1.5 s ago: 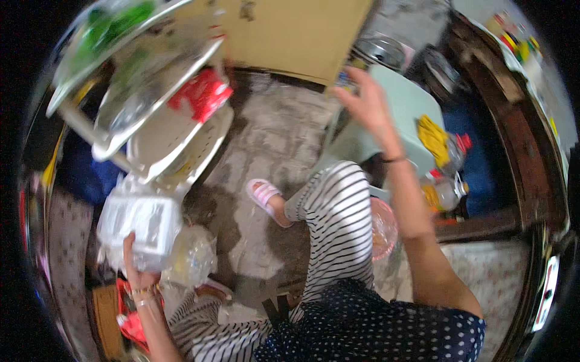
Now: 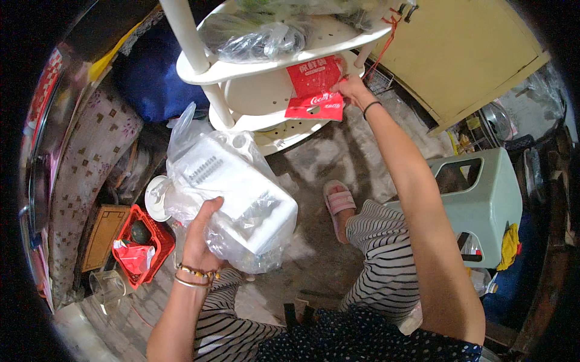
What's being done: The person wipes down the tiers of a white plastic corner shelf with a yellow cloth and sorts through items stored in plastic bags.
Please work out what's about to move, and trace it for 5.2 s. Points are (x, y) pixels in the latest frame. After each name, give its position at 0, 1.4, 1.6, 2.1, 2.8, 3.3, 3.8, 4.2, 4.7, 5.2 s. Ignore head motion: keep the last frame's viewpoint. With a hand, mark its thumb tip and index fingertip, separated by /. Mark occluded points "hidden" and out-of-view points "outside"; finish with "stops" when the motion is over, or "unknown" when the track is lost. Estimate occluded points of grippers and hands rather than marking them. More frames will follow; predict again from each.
red Coca-Cola bag packet: (315, 89) (243, 145) (233, 148) (238, 157) (191, 154) (195, 171) (209, 193) (207, 205) (201, 209) (197, 205)
yellow cloth: (509, 246) (509, 246) (509, 246) (509, 246) (513, 235) (471, 170) (301, 87) (300, 89) (305, 75) (306, 67)
white plastic-wrapped package: (234, 192) (261, 213) (242, 213) (231, 224) (202, 204) (212, 224) (228, 246) (221, 259) (214, 263) (211, 261)
crumpled clear bags with red print: hidden (186, 184) (179, 187) (175, 193) hidden hidden hidden hidden hidden hidden
clear bag of pale yellow food: hidden (260, 250) (261, 250) (255, 256) (241, 229) (247, 244) (266, 235) (269, 234) stops
left hand: (223, 198)/(230, 192) (218, 179)/(235, 171) (204, 181)/(226, 170) (196, 184)/(219, 169) (171, 187)/(195, 182) (170, 201)/(195, 190) (176, 204)/(192, 197) (181, 187)/(194, 185) (179, 195)/(190, 194) (177, 199)/(187, 196)
right hand: (338, 85)/(342, 81) (245, 214)/(242, 178) (253, 244)/(229, 186) (268, 222)/(222, 197) (511, 229)/(526, 217) (479, 167)/(479, 153) (304, 85)/(306, 80) (303, 85)/(299, 78) (300, 75)/(301, 69) (286, 69)/(290, 65)

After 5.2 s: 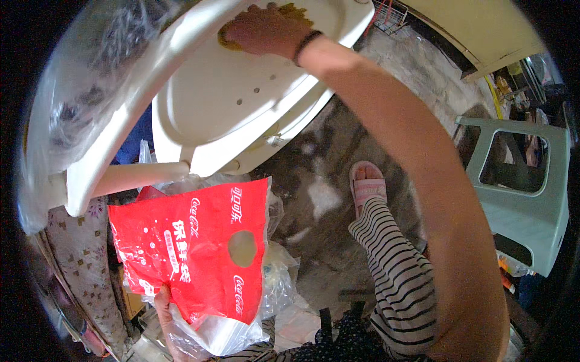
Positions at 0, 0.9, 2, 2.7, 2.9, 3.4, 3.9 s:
red Coca-Cola bag packet: (195, 249) (192, 251) hidden (197, 251) (190, 248) stops
yellow cloth: (263, 27) (255, 47) (252, 28) (238, 83) (205, 75) (270, 20) (250, 68)
white plastic-wrapped package: (222, 335) (223, 334) hidden (233, 330) (226, 336) (218, 333) (225, 332)
right hand: (235, 41)/(240, 33) (252, 59)/(243, 59) (230, 42)/(224, 40) (224, 119)/(214, 119) (169, 109)/(167, 104) (264, 3)/(276, 5) (232, 89)/(231, 81)

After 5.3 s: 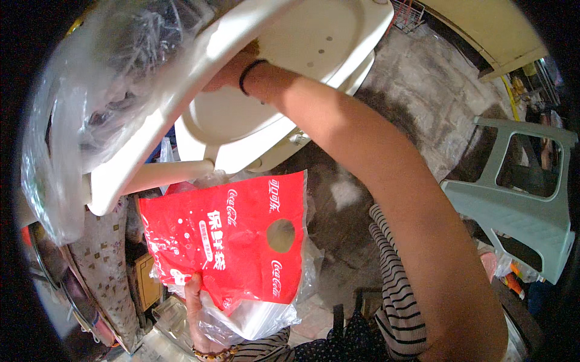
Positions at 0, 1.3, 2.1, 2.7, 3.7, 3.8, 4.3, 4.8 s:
red Coca-Cola bag packet: hidden (236, 238) (227, 234) (224, 230) (232, 246) (234, 243) (232, 239) (219, 221)
yellow cloth: (249, 49) (256, 122) (353, 20) hidden hidden hidden hidden (311, 47)
white plastic-wrapped package: hidden (265, 314) (257, 309) (257, 311) (267, 331) (265, 328) (266, 316) (257, 273)
right hand: (200, 71)/(201, 67) (265, 150)/(251, 150) (372, 40)/(361, 33) outside outside outside (191, 82)/(184, 74) (312, 72)/(307, 68)

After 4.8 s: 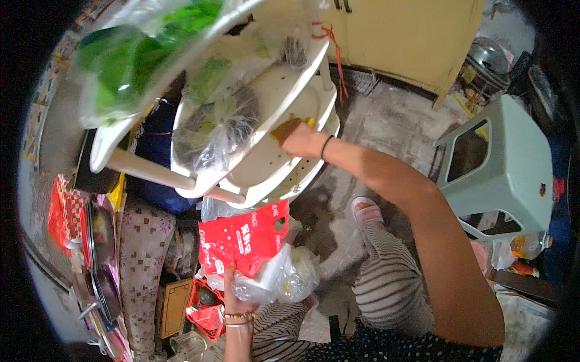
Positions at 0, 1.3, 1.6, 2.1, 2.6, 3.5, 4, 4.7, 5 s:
red Coca-Cola bag packet: (243, 238) (234, 301) (230, 289) (240, 274) (240, 266) (319, 150) (301, 123) (236, 194) (236, 194)
yellow cloth: (290, 129) (532, 167) stops
white plastic-wrapped package: (267, 274) (302, 278) (303, 288) (311, 275) (321, 275) (300, 252) (284, 244) (288, 245) (314, 185)
crumpled clear bags with red print: hidden (230, 264) (235, 263) (250, 255) (249, 252) (261, 251) (253, 250) (253, 245) (257, 244)
clear bag of pale yellow food: (299, 274) (299, 301) (293, 301) (303, 292) (306, 287) (302, 292) (287, 286) (303, 276) (308, 272)
left hand: (230, 262)/(253, 256) (256, 258)/(260, 242) (259, 256)/(258, 241) (272, 248)/(276, 236) (282, 250)/(283, 235) (285, 267)/(288, 255) (280, 261)/(277, 247) (271, 245)/(283, 238) (276, 253)/(286, 245)
right hand: (293, 146)/(290, 143) (303, 291)/(286, 257) (295, 278)/(280, 251) (304, 253)/(303, 243) (297, 248)/(294, 238) (349, 122)/(336, 113) (312, 94)/(314, 86) (327, 261)/(306, 234) (356, 177)/(344, 181)

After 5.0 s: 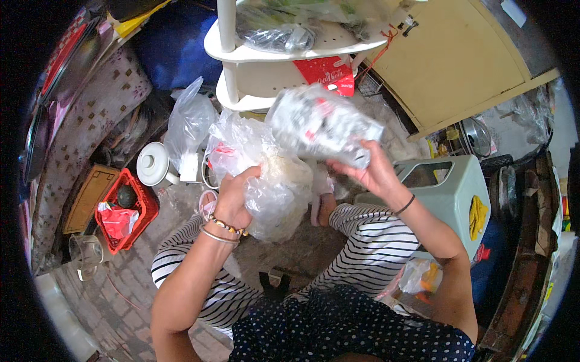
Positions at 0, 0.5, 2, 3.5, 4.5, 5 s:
white plastic-wrapped package: (324, 125) (333, 72) hidden (325, 78) hidden hidden
crumpled clear bags with red print: (240, 149) (234, 150) (238, 151) (262, 90) (275, 75) (275, 75)
clear bag of pale yellow food: (279, 201) (269, 192) (271, 218) (243, 197) (356, 101) (317, 77)
small clear plastic bag: hidden hidden (332, 99) (217, 144) stops
clear plastic bag with handles: hidden hidden hidden hidden (356, 171) (341, 121)
left hand: (258, 167)/(267, 165) (248, 171)/(256, 167) (258, 165)/(259, 156) (241, 169)/(243, 164) (400, 108)/(397, 104) (348, 102)/(354, 91)
right hand: (361, 138)/(342, 138) (336, 71)/(328, 75) (349, 113)/(347, 108) (256, 89)/(266, 66) (363, 136)/(348, 138) (337, 87)/(330, 86)

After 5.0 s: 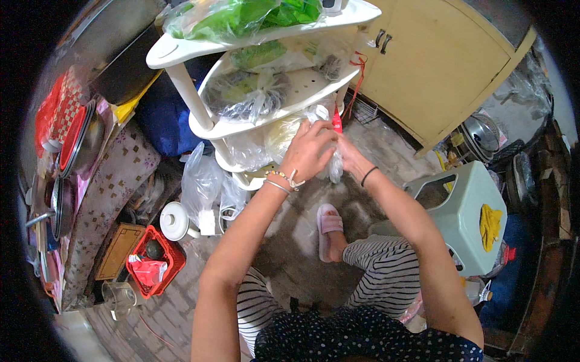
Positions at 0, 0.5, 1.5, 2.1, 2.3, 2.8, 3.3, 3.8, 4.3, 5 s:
clear bag of pale yellow food: (288, 138) (275, 138) (275, 138) (275, 138) (275, 138) (275, 138) hidden hidden hidden hidden
clear plastic bag with handles: (334, 163) (302, 147) (249, 180) (234, 194) (234, 194) (247, 196) (253, 194) (250, 194) (266, 187) (237, 187)
bag of green vegetables: (245, 16) (245, 16) (245, 16) (245, 16) (245, 16) (245, 16) (245, 16) (245, 16) (238, 16) outside
left hand: (328, 150)/(332, 138) (281, 180)/(283, 150) (232, 166)/(221, 154) (217, 183)/(203, 171) (216, 181)/(201, 169) (226, 181)/(211, 169) (236, 180)/(221, 166) (231, 176)/(216, 164) (240, 170)/(228, 158) (213, 172)/(205, 165)
right hand: (324, 131)/(317, 131) (305, 113)/(310, 115) outside outside outside outside (233, 7)/outside outside (251, 26)/outside outside

